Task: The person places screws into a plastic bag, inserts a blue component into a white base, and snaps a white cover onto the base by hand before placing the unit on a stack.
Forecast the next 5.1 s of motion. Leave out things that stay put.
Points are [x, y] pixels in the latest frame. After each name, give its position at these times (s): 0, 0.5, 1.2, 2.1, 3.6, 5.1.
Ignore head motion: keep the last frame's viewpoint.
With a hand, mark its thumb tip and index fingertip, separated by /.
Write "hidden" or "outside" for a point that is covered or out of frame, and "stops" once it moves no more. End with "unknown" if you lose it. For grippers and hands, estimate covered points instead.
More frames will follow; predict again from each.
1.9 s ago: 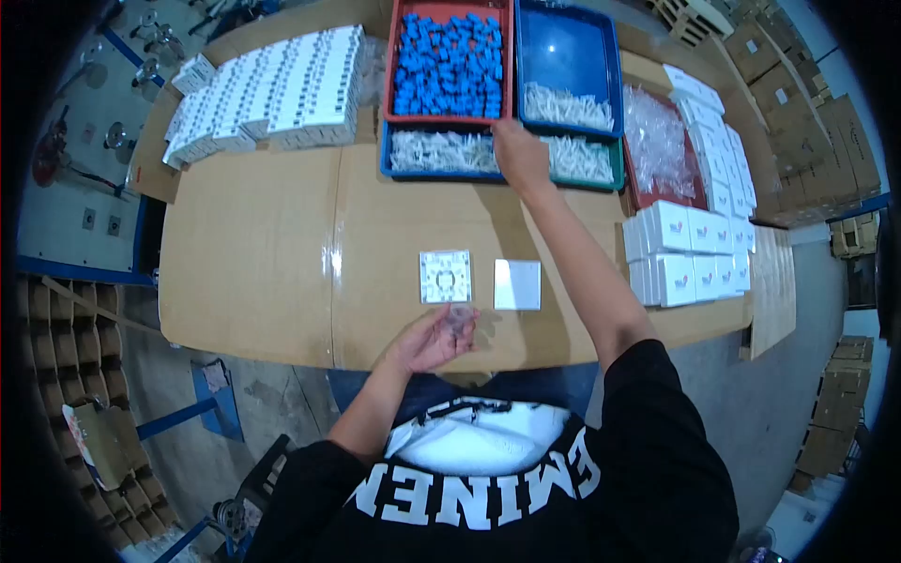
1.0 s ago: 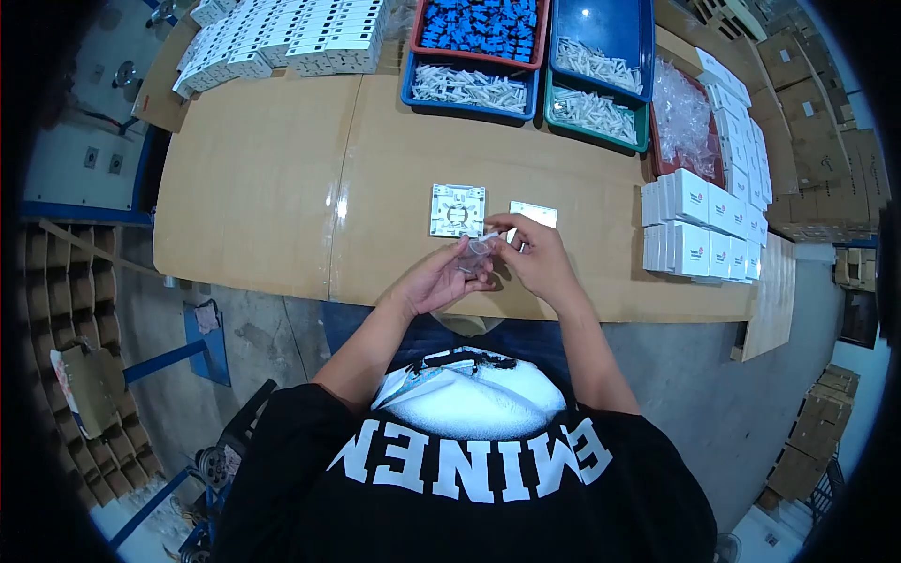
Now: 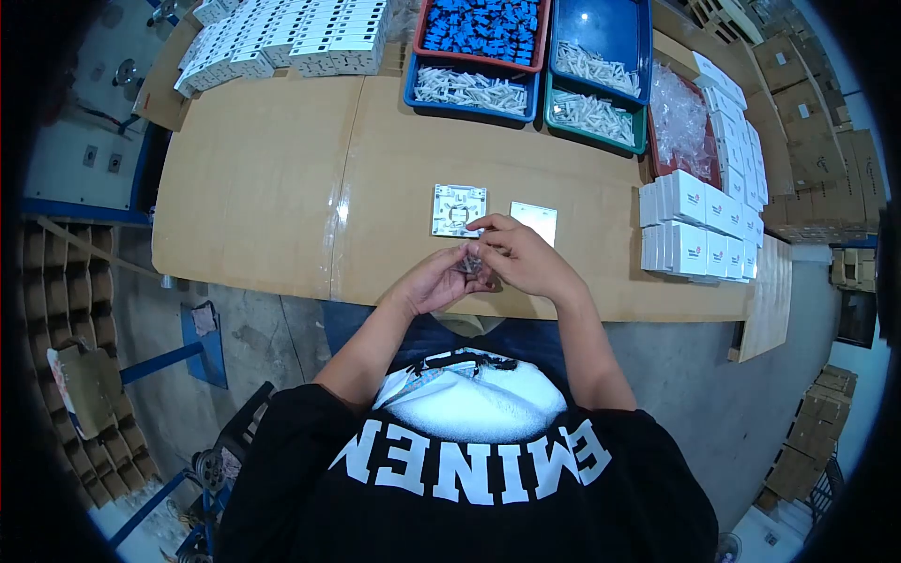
right hand: [476, 255]/[471, 256] [473, 252]/[468, 258] [613, 62]/[619, 64] [526, 192]/[522, 182] [536, 177]/[534, 174] [491, 244]/[491, 238]

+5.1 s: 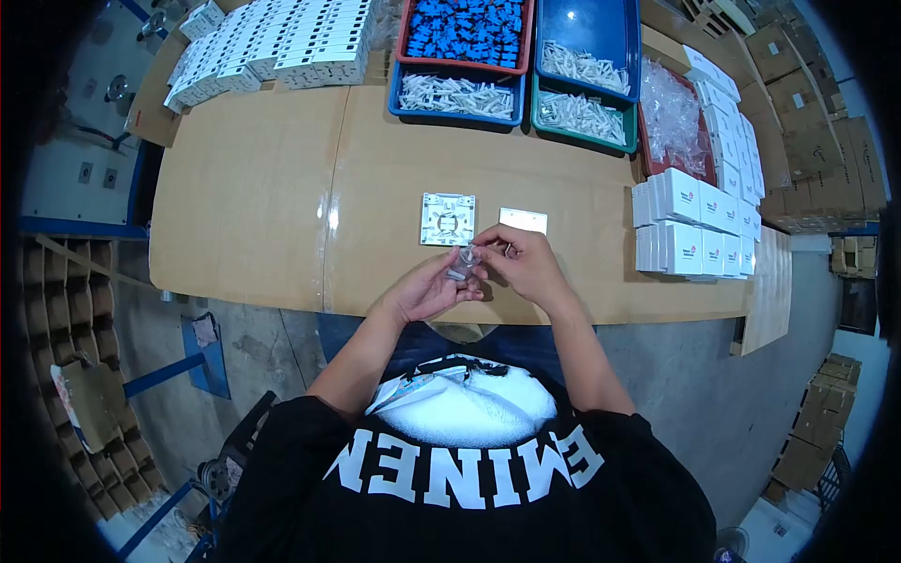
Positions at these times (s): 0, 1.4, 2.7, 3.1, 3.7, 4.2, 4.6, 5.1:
screw with white anchor: hidden [515, 140] [477, 248] [464, 268] hidden hidden hidden hidden
left hand: [452, 246]/[480, 257] [447, 241]/[481, 260] [450, 245]/[483, 251] [449, 252]/[479, 258] [448, 256]/[462, 252] [446, 258]/[445, 252] [439, 258]/[438, 248] [438, 257]/[437, 246]
right hand: [479, 253]/[478, 247] [495, 141]/[495, 139] [501, 246]/[489, 237] [475, 258]/[472, 255] [485, 269]/[486, 256] [482, 265]/[481, 238] [476, 261]/[471, 249] [475, 261]/[473, 252]

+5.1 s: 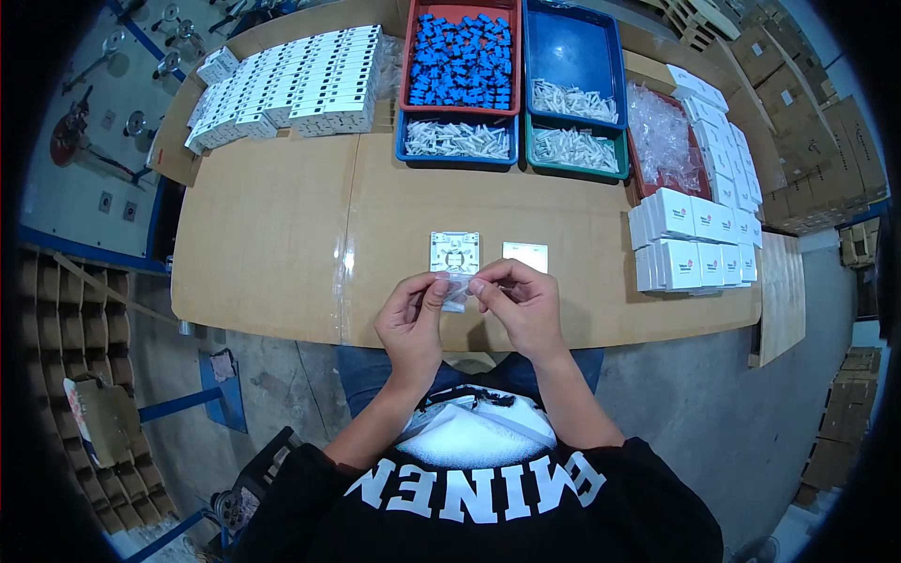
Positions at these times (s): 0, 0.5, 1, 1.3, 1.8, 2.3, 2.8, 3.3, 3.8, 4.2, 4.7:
right hand: [474, 287]/[473, 280] [467, 294]/[464, 285] [463, 291]/[463, 280] [461, 293]/[461, 286] [457, 296]/[456, 287] [465, 289]/[464, 284] [461, 288]/[461, 281] [466, 284]/[464, 277] [470, 298]/[466, 285] [466, 300]/[459, 267] [466, 295]/[457, 273]

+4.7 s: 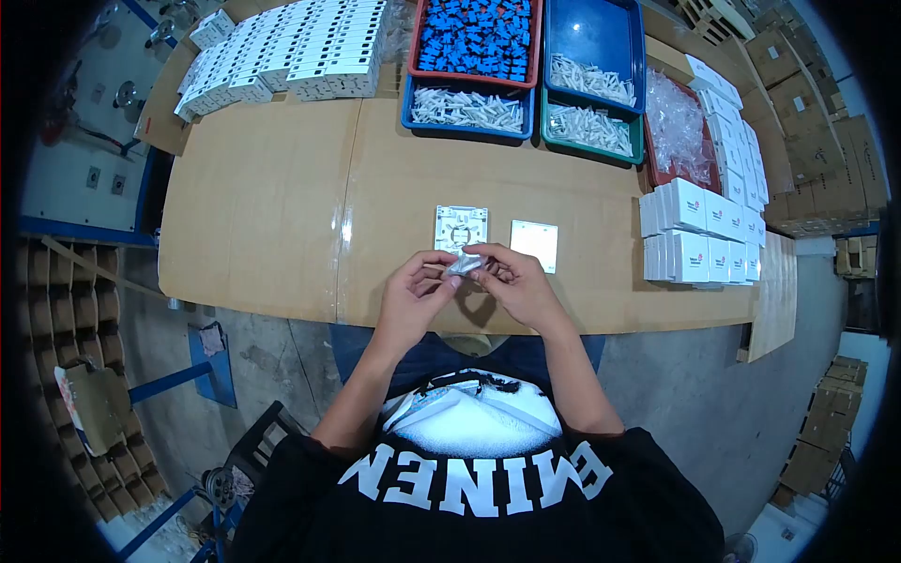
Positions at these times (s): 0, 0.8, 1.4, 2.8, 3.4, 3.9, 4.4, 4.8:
small clear plastic bag: [465, 263] [462, 273] [467, 254] [465, 239] [461, 231] stops
left hand: [455, 280]/[454, 252] [458, 282]/[461, 262] [448, 266]/[450, 248] [455, 264]/[450, 244] [457, 264]/[439, 197] [455, 258]/[439, 200] stops
right hand: [475, 276]/[466, 252] [474, 277]/[467, 257] [477, 259]/[471, 247] [482, 246]/[481, 240] [499, 232]/[495, 221] [502, 87]/[500, 80] outside outside

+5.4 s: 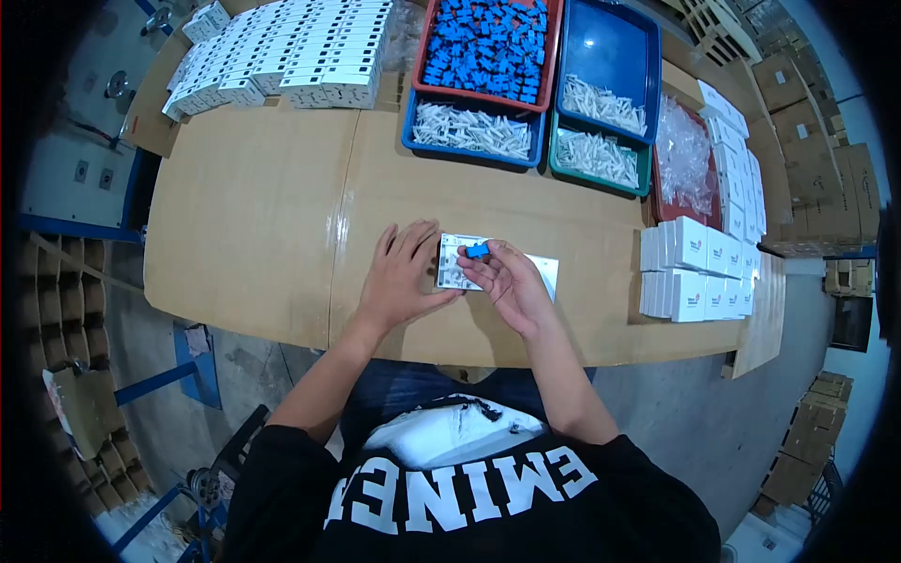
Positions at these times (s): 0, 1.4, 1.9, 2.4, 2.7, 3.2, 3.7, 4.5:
small clear plastic bag: [453, 265] [453, 265] [453, 265] [464, 271] [435, 282] [453, 301] [458, 309] [467, 313]
white square base: [462, 263] [462, 263] [462, 263] [461, 268] [438, 279] [453, 299] [460, 307] [467, 313]
white square cover: [542, 276] [542, 276] [524, 273] [527, 276] [538, 299] [555, 305] [549, 289] [570, 293]
small blue component: [477, 251] [446, 244] [447, 244] [448, 250] [448, 261] [484, 291] [491, 306] [499, 317]
left hand: [453, 293]/[441, 233] [453, 292]/[438, 234] [456, 294]/[440, 236] [456, 299]/[440, 243] [414, 276]/[441, 257] [428, 290]/[473, 274] [435, 296]/[483, 281] [438, 298]/[471, 270]
right hand: [495, 243]/[481, 244] [447, 257]/[449, 240] [498, 270]/[519, 244] [540, 291]/[554, 285] [565, 298]/[573, 286] [571, 297]/[567, 283] [574, 289]/[547, 269] [611, 285]/[579, 258]

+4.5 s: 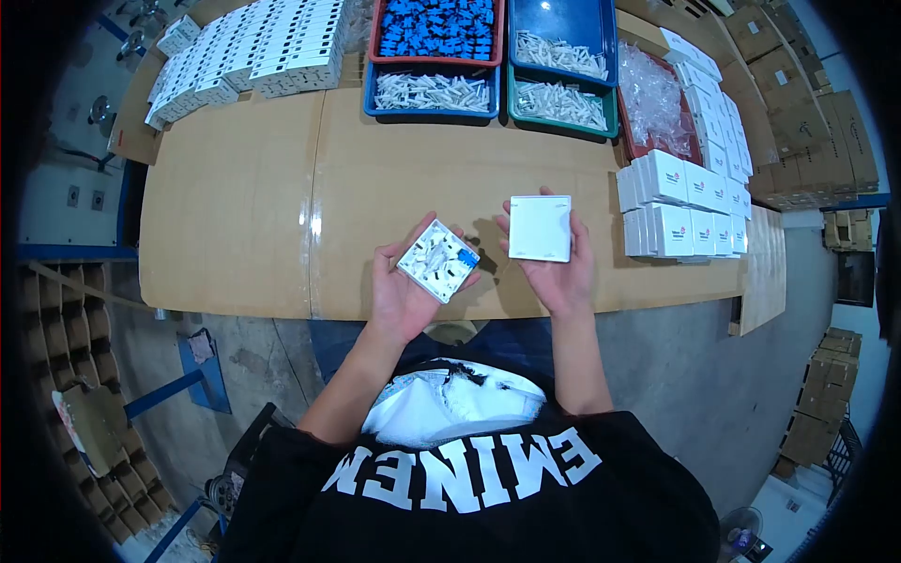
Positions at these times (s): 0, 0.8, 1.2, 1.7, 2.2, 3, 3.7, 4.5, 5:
small clear plastic bag: [436, 259] hidden hidden hidden hidden hidden [429, 256] [454, 273] [454, 273]
white square base: [438, 260] [433, 259] [430, 260] [429, 260] [432, 260] [429, 249] [432, 260] [453, 280] [456, 278]
white square cover: [539, 228] [447, 251] [444, 253] [442, 253] [440, 253] [438, 254] [509, 221] [477, 248] [454, 256]
small blue component: [467, 258] hidden hidden hidden hidden hidden [456, 277] [476, 303] [475, 299]
left hand: [402, 242]/[434, 214] [408, 246]/[437, 216] [407, 246]/[433, 215] [405, 246]/[436, 220] [408, 250]/[436, 220] [399, 248]/[426, 212] [393, 237]/[444, 223] [419, 247]/[476, 254] [417, 247]/[465, 250]
right hand: [578, 212]/[541, 188] [422, 283]/[433, 240] [422, 287]/[431, 243] [420, 285]/[436, 234] [423, 286]/[435, 234] [430, 279]/[441, 230] [504, 230]/[507, 212] [468, 226]/[444, 225] [447, 244]/[435, 241]

